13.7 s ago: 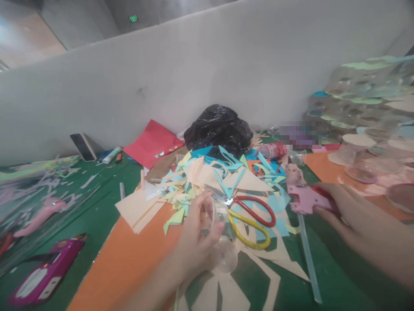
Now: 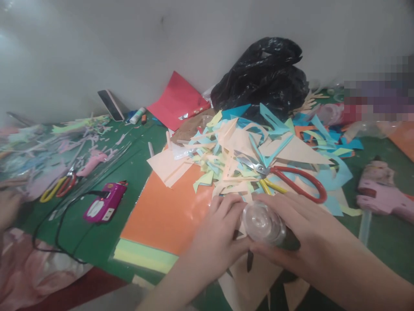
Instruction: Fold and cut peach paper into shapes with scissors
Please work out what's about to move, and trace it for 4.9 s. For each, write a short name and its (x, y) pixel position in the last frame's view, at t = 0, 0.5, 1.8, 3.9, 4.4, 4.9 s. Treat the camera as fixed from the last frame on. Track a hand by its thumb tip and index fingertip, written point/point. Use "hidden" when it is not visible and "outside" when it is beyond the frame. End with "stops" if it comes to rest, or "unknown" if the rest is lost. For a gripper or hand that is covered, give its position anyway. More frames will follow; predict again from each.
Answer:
pink hot glue gun: (382, 195) (382, 195) (382, 195) (382, 195) (375, 173) outside
clear plastic cup: (263, 223) (262, 223) (261, 222) (257, 223) (254, 221) (254, 221)
left hand: (249, 237)/(254, 218) (247, 234)/(252, 221) (222, 223)/(228, 208) (262, 262)/(253, 194) (228, 207)/(234, 180) (298, 203)/(305, 192)
right hand: (255, 237)/(255, 205) (250, 237)/(259, 205) (250, 236)/(258, 194) (371, 209)/(380, 210) (390, 186)/(387, 178) (400, 167)/(404, 167)

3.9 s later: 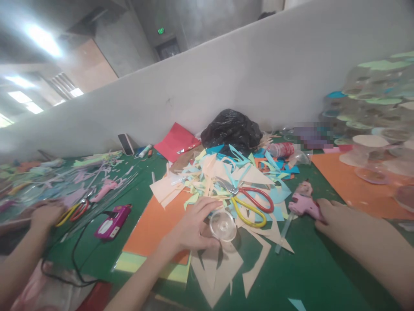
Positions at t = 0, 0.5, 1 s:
pink hot glue gun: (305, 205) (298, 190) (305, 179)
left hand: (221, 249)/(222, 207) (201, 213)/(208, 197) (255, 214)/(260, 206)
right hand: (320, 221)/(324, 221) (311, 199)/(310, 193) (304, 185)/(311, 185)

